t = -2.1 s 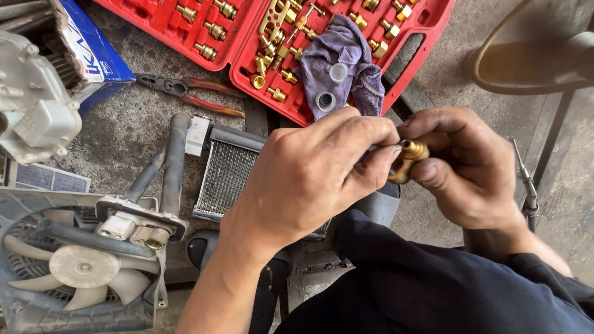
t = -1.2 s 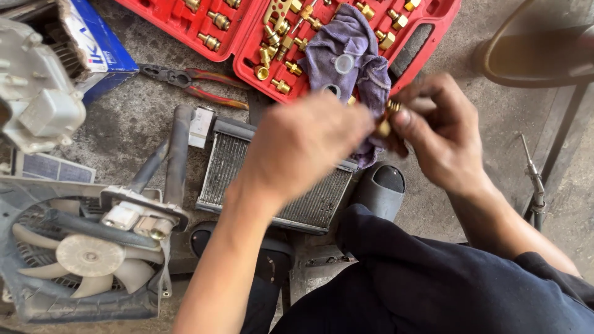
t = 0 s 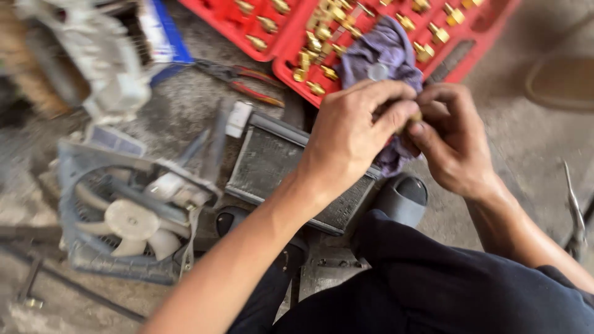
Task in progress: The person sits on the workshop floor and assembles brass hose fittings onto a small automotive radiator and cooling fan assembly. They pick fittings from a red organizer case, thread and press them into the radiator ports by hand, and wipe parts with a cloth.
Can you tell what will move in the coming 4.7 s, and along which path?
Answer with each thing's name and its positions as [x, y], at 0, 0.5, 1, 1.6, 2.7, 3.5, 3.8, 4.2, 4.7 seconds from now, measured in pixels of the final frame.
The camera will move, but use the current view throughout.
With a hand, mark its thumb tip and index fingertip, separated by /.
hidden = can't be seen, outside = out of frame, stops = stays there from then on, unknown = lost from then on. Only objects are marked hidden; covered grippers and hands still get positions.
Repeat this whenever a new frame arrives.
brass hose fitting: [415, 117] [290, 154] [175, 189] [194, 163] [256, 128] [232, 132] [238, 131] [238, 137] [216, 150]
small radiator core with pipes: [292, 178] [292, 178] [305, 186] [333, 167] [337, 176] [345, 175] [355, 176] stops
left hand: [411, 106]/[410, 94] [114, 104]/[179, 131] [135, 193]/[142, 160] [200, 179]/[205, 116] [247, 180]/[206, 107] [228, 157]/[225, 99] [237, 141]/[266, 118] [245, 139]/[267, 116] [252, 135]/[266, 112]
right hand: [414, 126]/[421, 102] [231, 71]/[199, 44] [179, 195]/[169, 174] [198, 174]/[192, 152] [257, 133]/[253, 121] [232, 136]/[230, 123] [232, 130]/[235, 120] [234, 138]/[233, 130] [209, 152]/[214, 144]

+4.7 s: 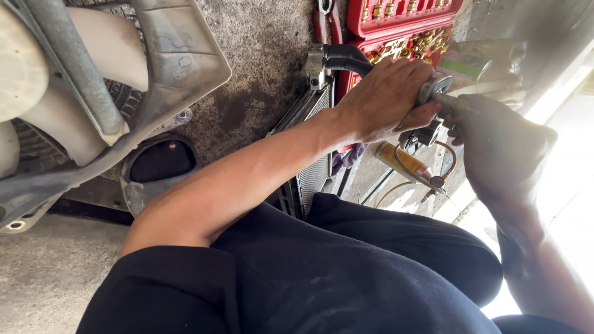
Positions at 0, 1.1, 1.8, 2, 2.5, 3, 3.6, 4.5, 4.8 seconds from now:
brass hose fitting: [449, 105] [454, 86] [432, 116] [439, 124] [448, 114] [442, 127] [441, 113] stops
small radiator core with pipes: [311, 167] [349, 162] [332, 107] [336, 97] [341, 92] [337, 94] [327, 98] [340, 89] [340, 86]
left hand: [443, 110]/[423, 91] [445, 106]/[455, 66] [425, 131]/[426, 112] [418, 139]/[426, 121] [431, 130]/[441, 107] [420, 139]/[431, 117] [427, 125]/[431, 105] [425, 126]/[435, 103] [425, 125]/[436, 100]
right hand: [467, 107]/[460, 101] [469, 96]/[479, 69] outside outside outside outside outside unknown

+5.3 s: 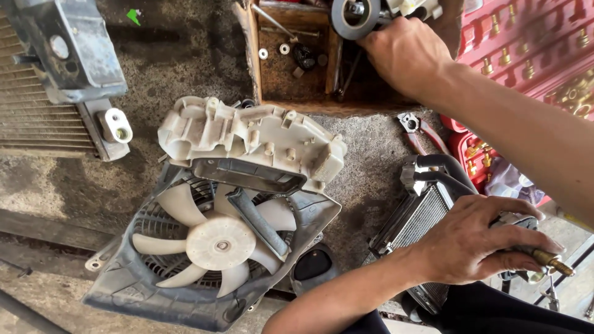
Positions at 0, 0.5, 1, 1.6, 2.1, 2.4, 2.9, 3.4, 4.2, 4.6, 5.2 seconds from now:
brass hose fitting: [551, 263] [559, 261] [535, 253] [556, 235] [580, 249] [566, 239] [574, 230] [581, 240] [576, 232] [576, 231] [580, 238]
small radiator core with pipes: [420, 234] [424, 242] [491, 301] [552, 324] [516, 327] [481, 324] [466, 312] [474, 321] [480, 323] stops
left hand: [533, 273]/[538, 252] [542, 273]/[551, 248] [527, 264]/[537, 237] [558, 248]/[557, 218] [561, 254]/[559, 222] [544, 245]/[549, 218] [534, 227]/[543, 186] [550, 240]/[558, 209] [555, 242]/[561, 207] stops
right hand: [381, 45]/[378, 50] [382, 52]/[392, 56] outside outside outside [583, 265]/outside outside [593, 270]/outside [577, 256]/outside outside [593, 268]/outside

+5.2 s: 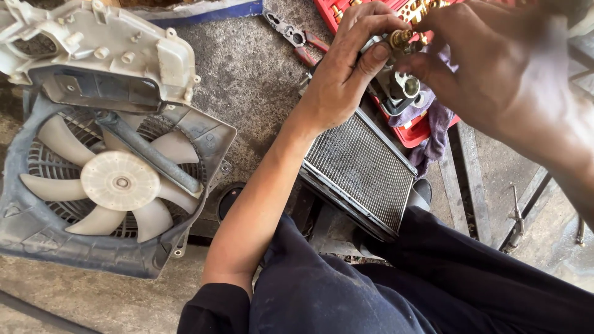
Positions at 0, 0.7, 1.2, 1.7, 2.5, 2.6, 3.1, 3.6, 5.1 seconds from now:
brass hose fitting: [401, 39] [402, 38] [400, 38] [402, 37] [408, 26] [410, 28] [403, 29] [405, 29] [409, 29]
left hand: [384, 54]/[401, 28] [384, 51]/[399, 29] [382, 52]/[399, 28] [385, 52]/[402, 31] [386, 43]/[397, 8] [390, 44]/[406, 14] [388, 41]/[400, 24] [392, 42]/[400, 23] [395, 41]/[403, 19]
right hand: [408, 59]/[429, 34] [410, 56]/[427, 28] [415, 61]/[430, 34] [414, 53]/[417, 24] [420, 46]/[428, 44] [422, 48]/[425, 43] [407, 54]/[421, 41] [419, 43]/[415, 28] [430, 47]/[435, 32]

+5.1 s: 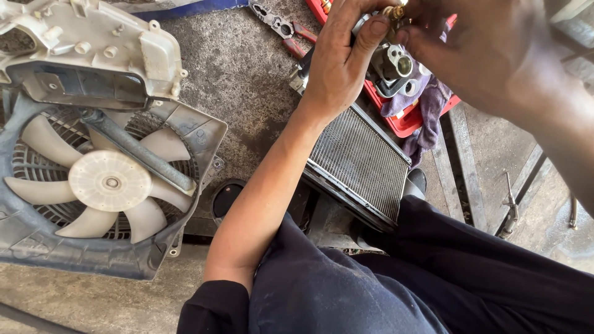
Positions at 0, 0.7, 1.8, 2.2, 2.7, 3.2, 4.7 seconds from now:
brass hose fitting: [394, 15] [387, 14] [396, 9] [396, 12] [394, 17] [395, 16] [409, 6]
small radiator core with pipes: [357, 165] [378, 152] [379, 157] [375, 158] [376, 161] [372, 159] [364, 163]
left hand: [382, 27]/[389, 6] [378, 18]/[382, 5] [382, 14]/[388, 4] [385, 19]/[387, 9] [385, 23]/[389, 12] [369, 18]/[382, 17] [401, 29]/[400, 1]
right hand: [417, 32]/[421, 16] [387, 33]/[410, 8] [404, 32]/[416, 3] [411, 29]/[430, 6] [413, 31]/[425, 17] [405, 47]/[413, 17] [432, 24]/[426, 22]

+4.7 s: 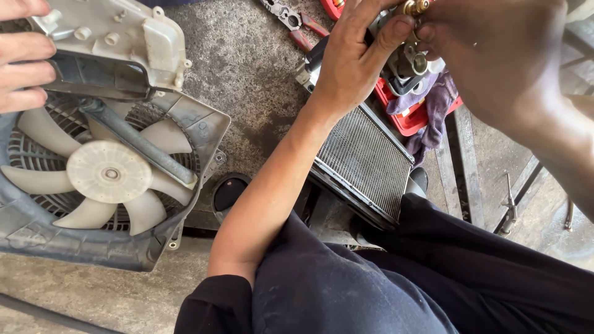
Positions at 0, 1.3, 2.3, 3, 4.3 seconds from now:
brass hose fitting: [415, 7] [409, 15] [410, 18] [349, 71] [322, 121]
small radiator core with pipes: [362, 165] [366, 167] [365, 170] [382, 163] [363, 162]
left hand: [406, 31]/[406, 1] [402, 25]/[406, 6] [401, 28]/[403, 9] [350, 66]/[362, 26] [259, 172]/[262, 160]
right hand: [437, 27]/[431, 25] [438, 26]/[439, 21] [421, 36]/[442, 17] [501, 86]/[507, 76] [342, 2]/outside

